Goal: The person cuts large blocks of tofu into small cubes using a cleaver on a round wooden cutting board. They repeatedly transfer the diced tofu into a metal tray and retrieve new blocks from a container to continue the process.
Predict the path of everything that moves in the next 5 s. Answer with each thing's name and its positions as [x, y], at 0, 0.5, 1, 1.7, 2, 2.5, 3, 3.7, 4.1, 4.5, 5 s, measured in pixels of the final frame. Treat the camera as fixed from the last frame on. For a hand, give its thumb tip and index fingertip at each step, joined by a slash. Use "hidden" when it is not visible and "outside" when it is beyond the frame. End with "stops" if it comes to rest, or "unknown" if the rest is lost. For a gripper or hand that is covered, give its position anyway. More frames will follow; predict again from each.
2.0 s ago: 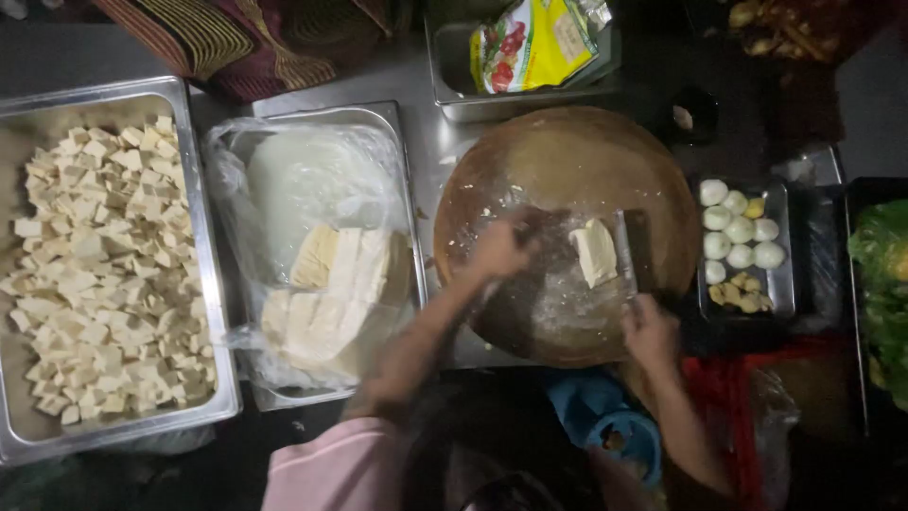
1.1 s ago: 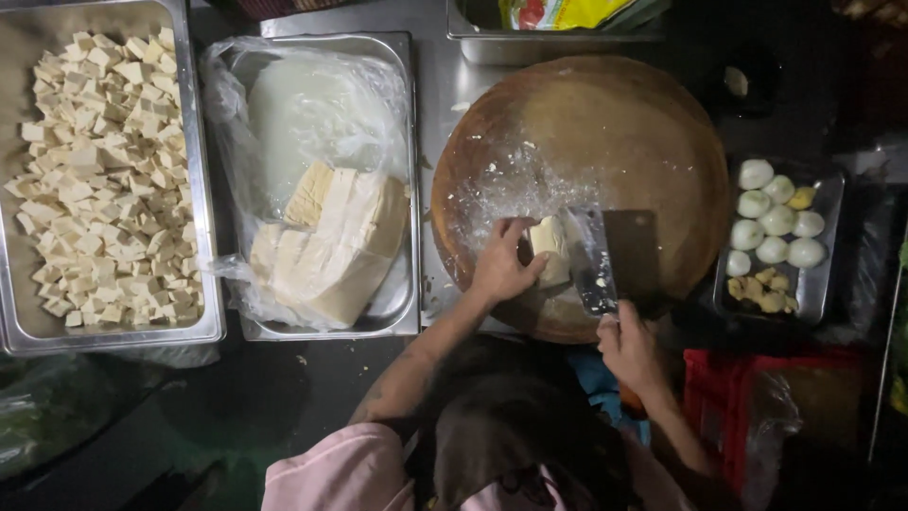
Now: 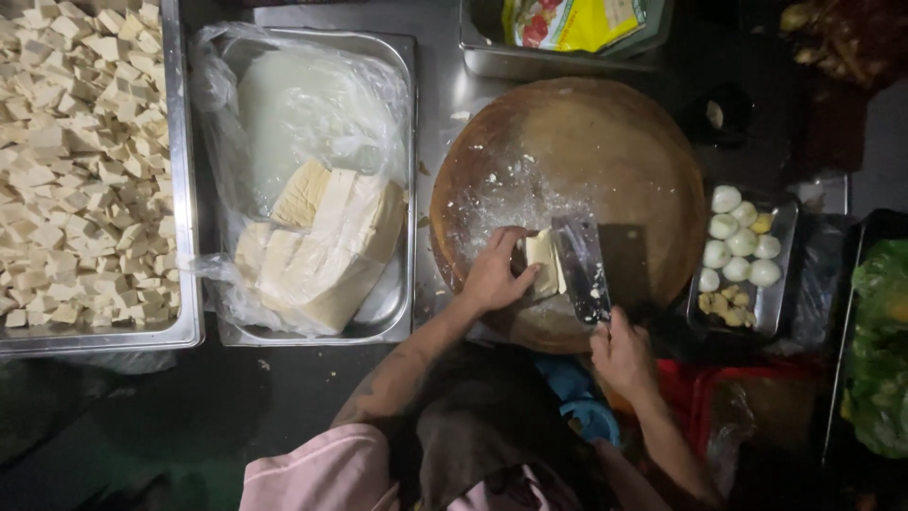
steel cleaver with orange handle: [586, 287] [570, 292] [571, 282] [570, 285] [601, 292] [585, 307] [526, 291] [522, 299] [609, 291] [607, 297] [599, 289]
small pale tofu block: [545, 263] [537, 266] [529, 268] [526, 267] [549, 271] [532, 272] [509, 277] [523, 271] [538, 268] [555, 280] [545, 254]
left hand: [537, 268]/[527, 233] [533, 269]/[527, 238] [508, 275]/[504, 244] [509, 277]/[506, 254] [546, 257]/[559, 246] [496, 253]/[512, 245] [482, 290]/[480, 273] [485, 288]/[481, 274] [504, 288]/[502, 267] [575, 285]/[607, 273] [525, 256]/[530, 227]
right hand: [601, 328]/[607, 330] [587, 339]/[591, 325] [583, 327]/[588, 317] [583, 334]/[589, 330] [610, 329]/[616, 334] [598, 343]/[599, 349] [550, 332]/[553, 322] [545, 345]/[551, 330] [609, 327]/[618, 328] [605, 334]/[611, 329] [598, 325]/[607, 313]

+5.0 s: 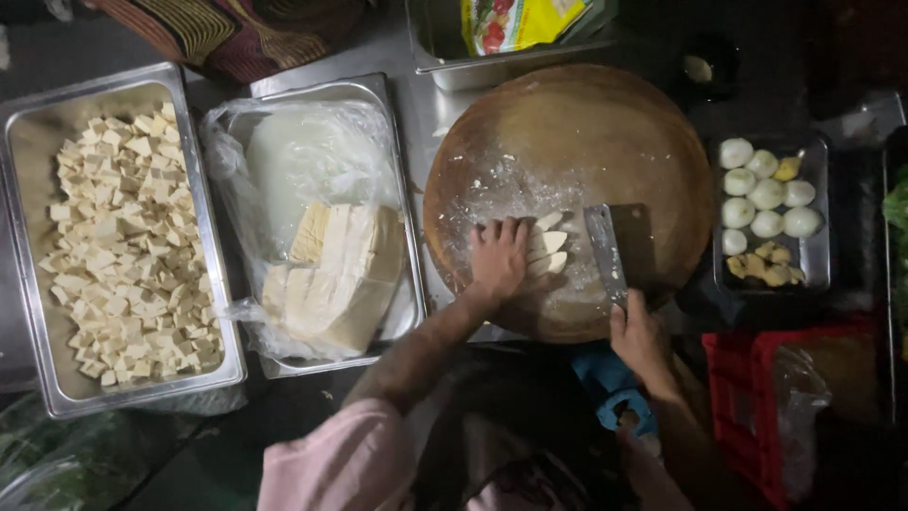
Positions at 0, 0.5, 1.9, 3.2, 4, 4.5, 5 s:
steel cleaver with orange handle: [609, 271] [592, 257] [572, 251] [555, 259] [533, 264] [549, 254] [561, 244]
small pale tofu block: [541, 246] [536, 249] [518, 253] [507, 262] [523, 254] [512, 247] [523, 244]
left hand: [523, 251]/[523, 222] [542, 287]/[539, 218] [522, 301]/[504, 224] [514, 303]/[499, 237] [513, 294]/[498, 248] [505, 225]/[485, 202] [533, 226]/[534, 227]
right hand: [614, 308]/[623, 294] [612, 296]/[619, 291] [593, 289]/[599, 273] [576, 296]/[581, 289] [550, 309]/[555, 292] [558, 281]/[557, 290] [565, 273]/[565, 281]

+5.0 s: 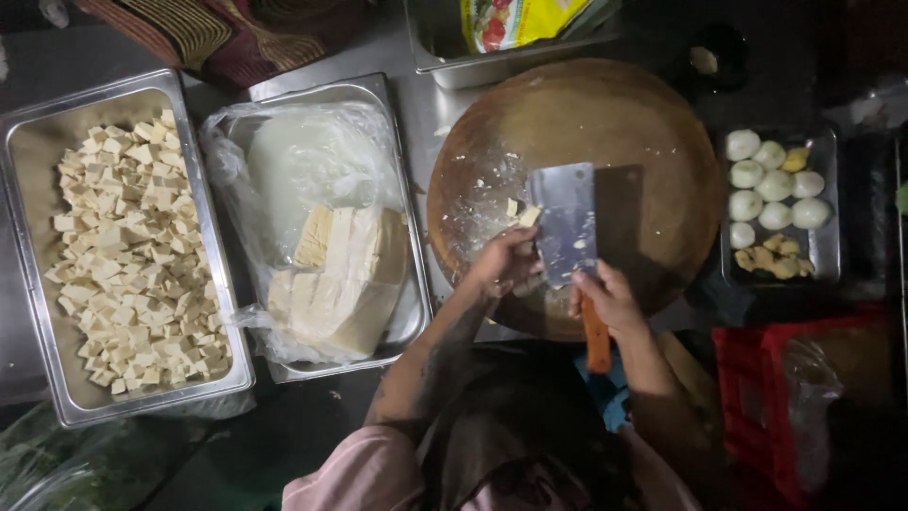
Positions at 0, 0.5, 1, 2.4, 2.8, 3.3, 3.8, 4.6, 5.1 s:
steel cleaver with orange handle: [570, 244] [615, 273] [567, 277] [255, 279] [174, 240] [554, 244] [625, 245] [629, 232] [637, 248]
small pale tofu block: [532, 246] [542, 248] [538, 245] [194, 273] [92, 175] hidden hidden hidden hidden
large yellowish tofu block: [315, 237] [315, 237] [315, 237] [315, 237] [315, 237] [315, 237] [315, 237] [315, 237] [334, 221]
left hand: [541, 227]/[542, 229] [530, 318]/[546, 217] [573, 286]/[576, 230] [225, 271]/[165, 250] [102, 171]/[51, 158] [296, 145]/[289, 130] [549, 211]/[552, 188] [259, 235]/[249, 221] [339, 230]/[317, 217]
right hand: [575, 274]/[574, 282] [611, 300]/[615, 300] [554, 299]/[551, 327] [267, 301]/[269, 304] [197, 259]/[213, 273] [544, 278]/[546, 268] [608, 286]/[609, 273] [617, 277]/[621, 266] [616, 285]/[622, 285]

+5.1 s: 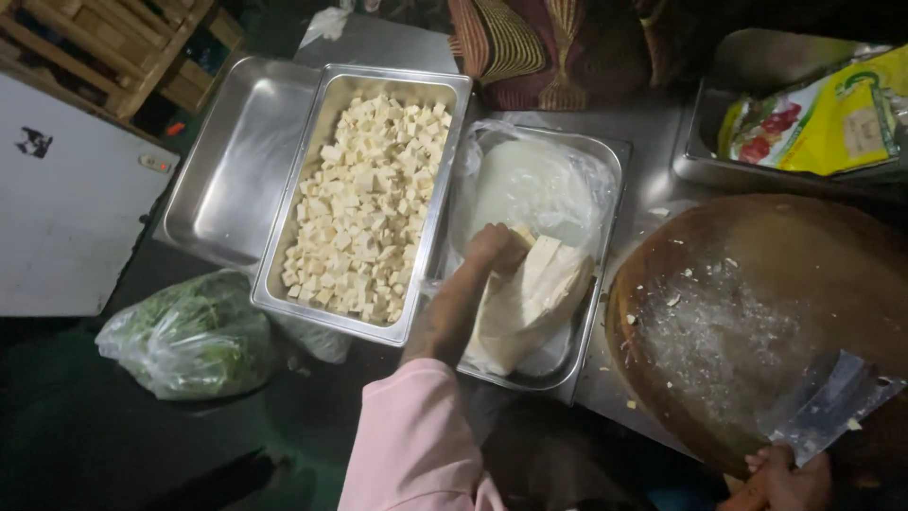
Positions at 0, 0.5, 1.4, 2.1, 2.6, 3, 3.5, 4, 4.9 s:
steel cleaver with orange handle: [823, 416] [819, 417] [808, 423] [802, 427] [775, 396] [743, 356] [760, 388] [743, 358] [740, 371]
large yellowish tofu block: [514, 247] [512, 251] [507, 203] [742, 341] [735, 339] [727, 338] stops
left hand: [519, 257]/[502, 237] [527, 261]/[509, 261] [509, 218]/[502, 179] [746, 341]/[715, 293] [733, 344]/[721, 293] [721, 341]/[717, 297] [720, 330]/[713, 288] [719, 334]/[715, 293] [719, 327]/[710, 295]
right hand: [781, 442]/[785, 445] [778, 447]/[788, 442] [761, 441]/[782, 437] [794, 469]/[794, 464] [774, 451]/[782, 453] [735, 403]/[748, 399] [757, 434]/[764, 437] [729, 399]/[741, 393] [735, 424]/[751, 420]

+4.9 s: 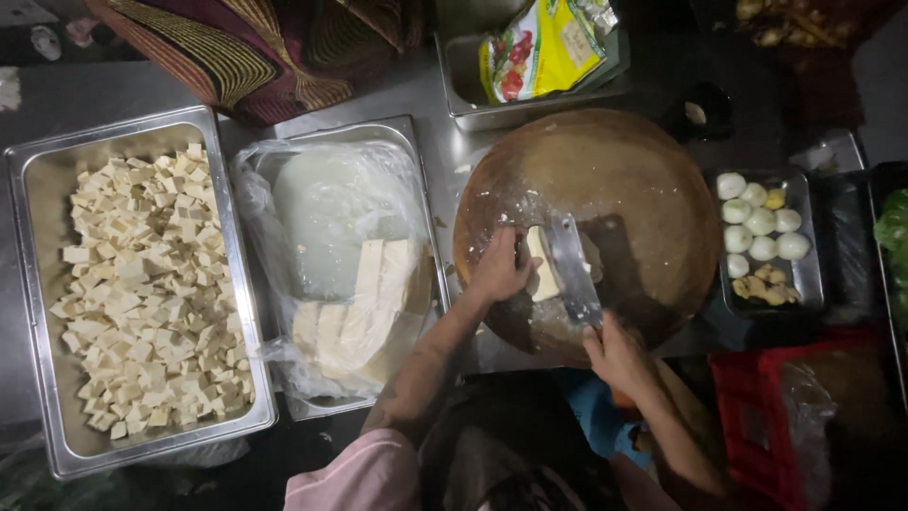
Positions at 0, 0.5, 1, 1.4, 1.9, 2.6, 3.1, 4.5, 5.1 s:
steel cleaver with orange handle: [575, 284] [564, 287] [588, 278] [627, 306] [573, 295] [584, 290] [576, 290] [560, 295] [609, 273]
large yellowish tofu block: [550, 263] [550, 262] [551, 262] [572, 265] [544, 275] [542, 268] [544, 268] [546, 274] [562, 278]
left hand: [540, 260]/[524, 235] [535, 261]/[522, 235] [536, 268]/[522, 235] [552, 278]/[568, 263] [529, 281]/[540, 269] [537, 271]/[509, 245] [535, 266]/[516, 243] [533, 260]/[545, 231] [563, 260]/[556, 263]
right hand: [587, 331]/[598, 320] [578, 338]/[587, 331] [585, 324]/[594, 331] [619, 350]/[620, 358] [592, 343]/[596, 338] [593, 330]/[600, 324] [589, 337]/[599, 333] [568, 341]/[580, 338] [606, 316]/[617, 314]

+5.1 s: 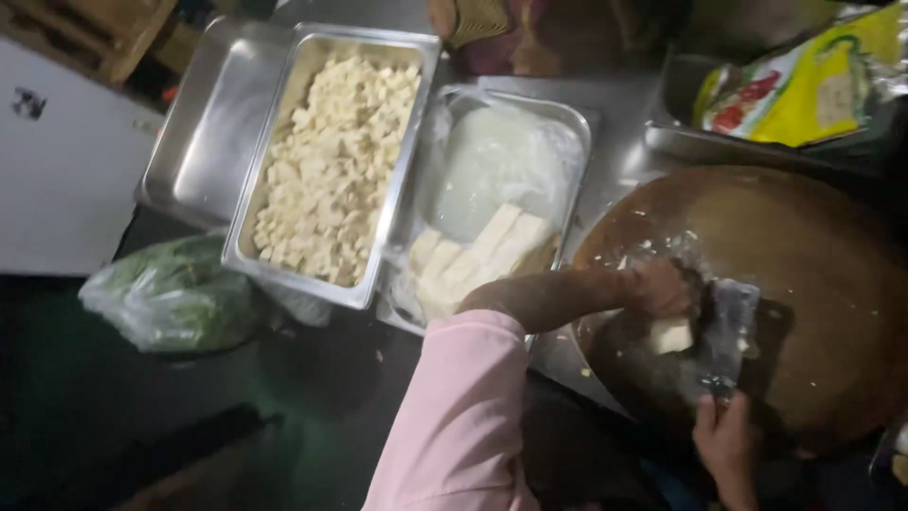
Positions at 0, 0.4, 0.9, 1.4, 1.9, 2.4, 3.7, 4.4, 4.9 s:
steel cleaver with orange handle: [726, 351] [721, 355] [717, 356] [679, 341] [676, 338] [661, 335] [668, 334] [735, 356] [711, 345]
large yellowish tofu block: [671, 326] [677, 316] [674, 313] [672, 312] [667, 310] [671, 311] [669, 310] [689, 314] [696, 315]
left hand: [682, 309]/[673, 309] [654, 349]/[669, 293] [638, 341]/[661, 294] [640, 336]/[655, 297] [639, 330]/[651, 294] [636, 333]/[640, 298] [638, 332]/[639, 293] [661, 335]/[678, 292] [675, 335]/[688, 298]
right hand: [698, 389]/[711, 396] [708, 398]/[719, 391] [714, 410]/[727, 404] [674, 388]/[687, 383] [673, 390]/[685, 384] [653, 383]/[670, 375] [667, 387]/[678, 385] [727, 407]/[735, 416] [712, 402]/[725, 401]

